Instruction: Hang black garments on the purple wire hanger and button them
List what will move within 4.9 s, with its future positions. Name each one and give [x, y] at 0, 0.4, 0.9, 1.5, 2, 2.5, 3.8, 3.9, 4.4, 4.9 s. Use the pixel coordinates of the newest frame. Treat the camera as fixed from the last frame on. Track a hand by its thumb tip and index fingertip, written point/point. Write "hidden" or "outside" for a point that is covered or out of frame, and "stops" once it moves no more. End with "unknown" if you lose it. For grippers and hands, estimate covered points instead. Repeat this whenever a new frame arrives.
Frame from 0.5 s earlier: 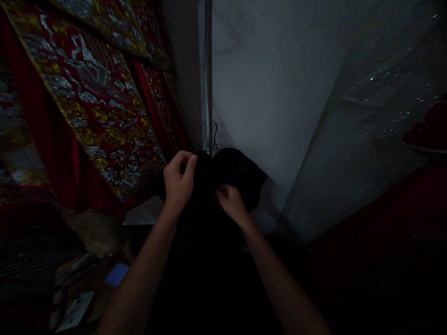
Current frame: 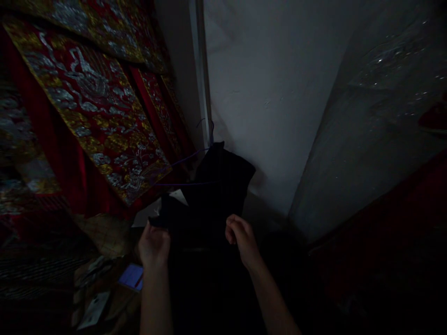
black short-sleeved garment: [206, 237] [214, 270] [217, 281] [219, 255] [203, 252] [229, 252] [225, 236] [225, 236] [218, 252] [188, 261]
purple wire hanger: [203, 160] [203, 160] [203, 160] [203, 160] [203, 160] [226, 162] [212, 156] [213, 156] [183, 171] [169, 201]
right hand: [229, 219]/[228, 226] [222, 231]/[226, 219] [219, 236]/[218, 239] [239, 171]/[235, 171] [233, 174]/[239, 181] [246, 180]/[253, 188] [274, 160]/[258, 172] [268, 162]/[259, 170] [250, 240]/[235, 223] [232, 201]/[233, 205]

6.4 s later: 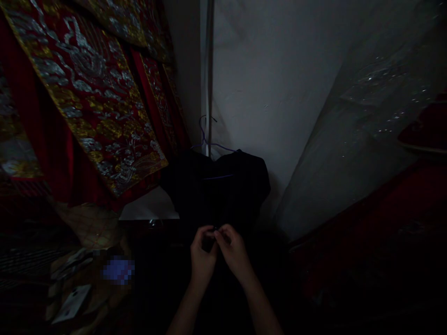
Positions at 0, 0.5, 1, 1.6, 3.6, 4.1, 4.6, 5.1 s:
black short-sleeved garment: [217, 223] [216, 225] [215, 222] [210, 224] [216, 224] [202, 233] [206, 278] [215, 258]
left hand: [217, 239]/[213, 229] [220, 241]/[217, 233] [217, 240]/[216, 233] [221, 234]/[223, 236] [168, 176]/[169, 178] [159, 196]/[165, 192] [206, 210]/[207, 215] [201, 233]/[202, 232]
right hand: [214, 231]/[218, 237] [219, 228]/[222, 235] [218, 230]/[216, 238] [218, 160]/[216, 163] [247, 212]/[250, 219] [213, 224]/[215, 231] [203, 232]/[197, 219] [234, 181]/[224, 178]

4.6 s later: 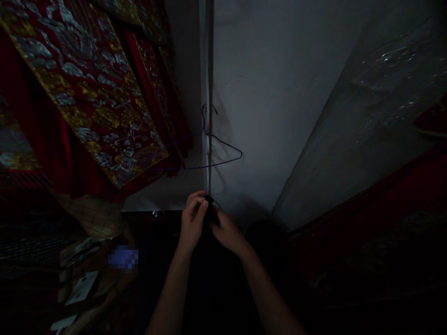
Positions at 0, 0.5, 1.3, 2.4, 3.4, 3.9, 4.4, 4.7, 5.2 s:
black short-sleeved garment: [208, 265] [217, 247] [207, 238] [203, 242] [215, 222] [217, 224] [213, 220] [216, 208] [196, 231]
purple wire hanger: [207, 149] [207, 149] [212, 148] [211, 149] [211, 141] [206, 142] [207, 141] [184, 129] [199, 170]
left hand: [208, 201]/[208, 206] [203, 224]/[204, 223] [172, 174]/[167, 181] [162, 166]/[164, 166] [170, 154]/[182, 148] [181, 145]/[180, 139] [178, 148]/[176, 148] [178, 139]/[175, 141] [221, 151]/[229, 159]
right hand: [205, 223]/[199, 210] [235, 173]/[225, 169] [232, 161]/[238, 168] [232, 167]/[235, 174] [260, 146]/[259, 142] unknown

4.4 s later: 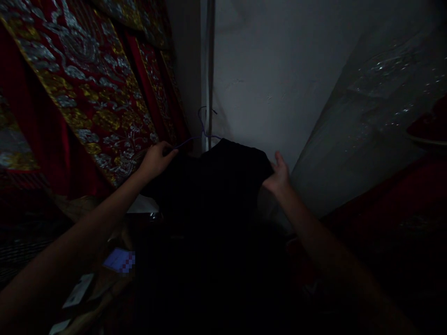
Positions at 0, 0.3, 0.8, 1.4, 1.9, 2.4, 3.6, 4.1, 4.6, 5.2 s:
black short-sleeved garment: [211, 223] [214, 210] [194, 234] [209, 215] [221, 227] [211, 224] [211, 220] [212, 227] [200, 231] [212, 277]
purple wire hanger: [206, 144] [184, 132] [198, 173] [233, 140] [217, 144] stops
left hand: [178, 150]/[175, 151] [178, 141]/[175, 143] [220, 154]/[228, 162] [172, 182]/[188, 188] [196, 224]/[189, 218] [206, 232]/[201, 227] [219, 223]/[220, 223] [216, 155]/[217, 156] unknown
right hand: [278, 145]/[256, 156] [292, 115]/[254, 132] [207, 195]/[209, 169] [242, 174]/[254, 151] [246, 183]/[256, 166] [218, 233]/[218, 238] [223, 153]/[221, 158] [220, 164]/[220, 170] [215, 213]/[214, 218] [210, 218]/[205, 208]

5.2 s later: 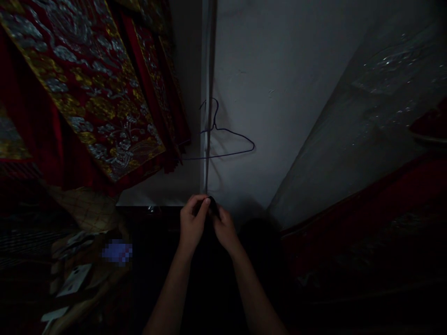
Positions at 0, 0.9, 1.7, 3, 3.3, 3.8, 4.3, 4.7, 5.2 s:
black short-sleeved garment: [208, 268] [202, 247] [221, 234] [215, 219] [218, 210] [201, 247] [194, 218] [205, 216] [209, 211]
purple wire hanger: [214, 142] [214, 142] [232, 144] [214, 139] [231, 119] [199, 183] [203, 139] [206, 144] [208, 141]
left hand: [208, 199]/[209, 201] [182, 217]/[182, 208] [178, 184]/[174, 186] [169, 143]/[167, 150] [178, 130]/[180, 123] [201, 191]/[204, 192] [177, 133]/[178, 129] [198, 187]/[205, 171] [202, 207]/[203, 205]
right hand: [207, 212]/[203, 202] [231, 165]/[234, 173] [249, 162]/[255, 172] [272, 144]/[256, 152] [279, 138]/[274, 149] [224, 196]/[222, 192] [243, 137]/[240, 144] [257, 146]/[253, 152] [243, 168]/[250, 164]

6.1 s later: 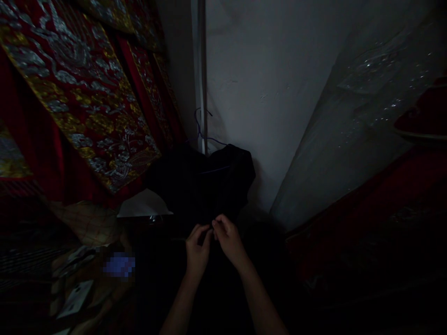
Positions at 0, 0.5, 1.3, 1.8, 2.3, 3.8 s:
black short-sleeved garment: [208, 219] [206, 222] [205, 224] [194, 233] [203, 274] [195, 238]
left hand: [209, 229]/[212, 230] [208, 229]/[210, 231] [201, 155]/[203, 157] [143, 205]/[144, 208] [195, 206]/[196, 206] [156, 187]/[149, 187]
right hand: [212, 221]/[215, 228] [207, 168]/[207, 173] [209, 167]/[211, 171] [204, 208]/[207, 215] [196, 227]/[193, 223] [224, 162]/[236, 172]

